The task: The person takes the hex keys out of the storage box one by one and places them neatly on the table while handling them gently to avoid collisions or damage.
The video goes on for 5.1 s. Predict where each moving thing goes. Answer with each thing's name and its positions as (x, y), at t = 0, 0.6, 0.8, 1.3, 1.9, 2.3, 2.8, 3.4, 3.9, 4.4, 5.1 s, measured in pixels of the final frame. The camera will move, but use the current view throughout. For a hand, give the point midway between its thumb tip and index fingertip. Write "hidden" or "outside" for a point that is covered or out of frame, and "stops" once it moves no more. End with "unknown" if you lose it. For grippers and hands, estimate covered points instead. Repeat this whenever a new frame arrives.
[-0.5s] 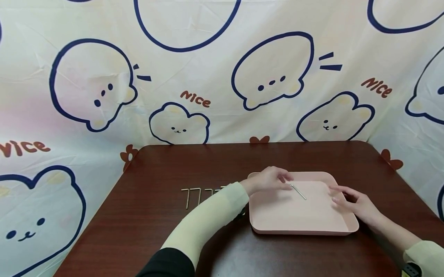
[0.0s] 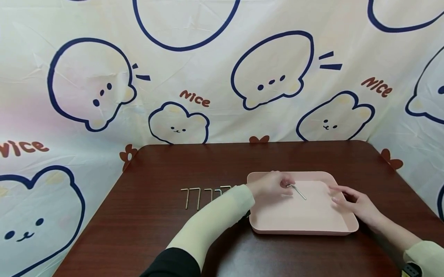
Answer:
silver L-shaped hex key: (297, 191) (300, 194) (296, 198) (292, 201) (292, 204) (290, 204) (290, 201) (286, 197) (278, 194) (266, 190) (245, 186)
left hand: (290, 190) (288, 193) (286, 193) (286, 195) (282, 196) (282, 196) (283, 194) (278, 189) (271, 187) (258, 182) (239, 179)

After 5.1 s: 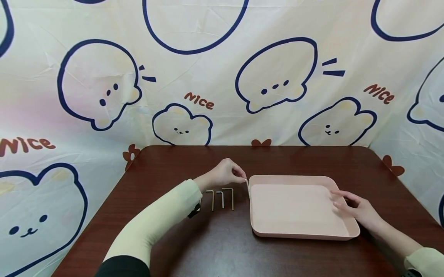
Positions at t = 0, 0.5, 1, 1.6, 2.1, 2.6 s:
silver L-shaped hex key: (248, 188) (240, 191) (243, 196) stops
left hand: (241, 181) (233, 184) (236, 190) stops

